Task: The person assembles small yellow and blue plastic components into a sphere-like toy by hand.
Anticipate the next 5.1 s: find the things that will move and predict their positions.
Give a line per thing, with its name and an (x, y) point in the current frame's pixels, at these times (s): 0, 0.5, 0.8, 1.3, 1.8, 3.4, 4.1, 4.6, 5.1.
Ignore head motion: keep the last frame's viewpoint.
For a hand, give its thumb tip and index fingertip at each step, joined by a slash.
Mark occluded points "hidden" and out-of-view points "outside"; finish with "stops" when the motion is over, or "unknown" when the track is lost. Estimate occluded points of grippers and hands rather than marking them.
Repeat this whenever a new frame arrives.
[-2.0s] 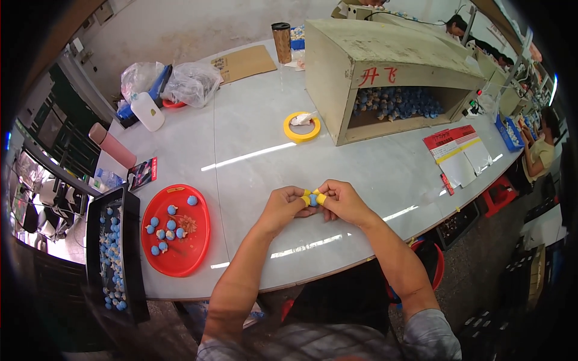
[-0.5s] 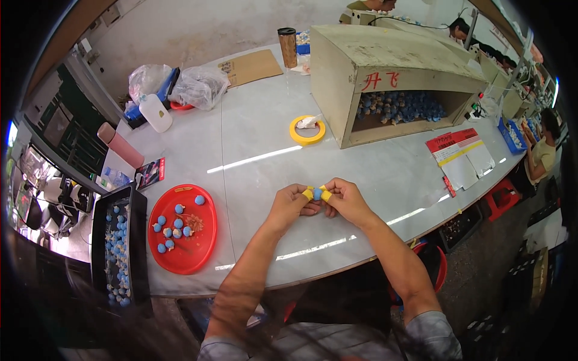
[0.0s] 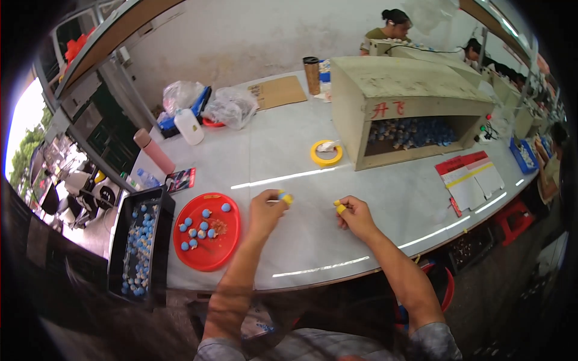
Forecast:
blue round toy head: (283, 196) (234, 211) (208, 219) stops
blue and white toy head piece: hidden hidden hidden hidden (334, 219) (338, 234) stops
small translucent glue bottle: hidden (437, 213) (437, 213) hidden hidden (364, 241) (356, 244) (353, 246) (351, 248)
left hand: (289, 197)/(284, 196) (221, 215)/(209, 204) (312, 212)/(307, 195) (319, 215)/(316, 202) (338, 222)/(338, 210) (336, 235)/(339, 230) stops
right hand: (340, 208)/(337, 205) (346, 196)/(343, 194) (382, 154)/(387, 145) (389, 136)/(392, 128) (341, 212)/(342, 200) (355, 238)/(360, 230) (348, 243)/(353, 234) (346, 245)/(351, 235) (344, 247)/(349, 237)

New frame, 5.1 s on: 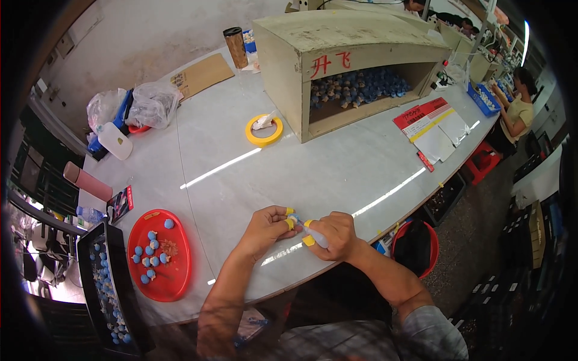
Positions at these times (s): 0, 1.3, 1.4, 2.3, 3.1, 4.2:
blue and white toy head piece: (294, 219) (293, 221) (293, 220) (288, 211) (284, 209) (277, 198)
small translucent glue bottle: (317, 236) (319, 234) (320, 234) (393, 182) (420, 172) (420, 172)
left hand: (293, 219)/(296, 214) (291, 220)/(294, 213) (291, 220)/(294, 213) (284, 212)/(288, 205) (281, 212)/(286, 202) (278, 200)/(276, 192)
right hand: (310, 236)/(312, 225) (311, 233)/(314, 223) (310, 233)/(314, 222) (386, 186)/(392, 176) (376, 151)/(375, 145) (326, 106)/(329, 102)

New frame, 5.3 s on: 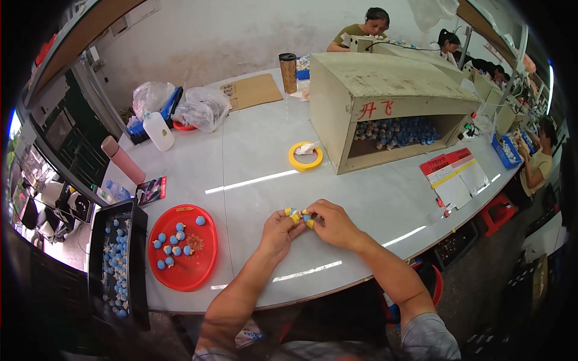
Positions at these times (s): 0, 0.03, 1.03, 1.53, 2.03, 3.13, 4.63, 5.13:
blue and white toy head piece: (294, 213) (295, 213) (308, 217) (310, 218) (310, 217) (312, 217) (301, 221) (304, 219)
left hand: (296, 216)/(294, 211) (296, 216)/(294, 211) (303, 218)/(306, 213) (306, 218)/(309, 213) (308, 218)/(309, 213) (309, 218)/(311, 214) (300, 217)/(302, 218) (301, 217)/(303, 217)

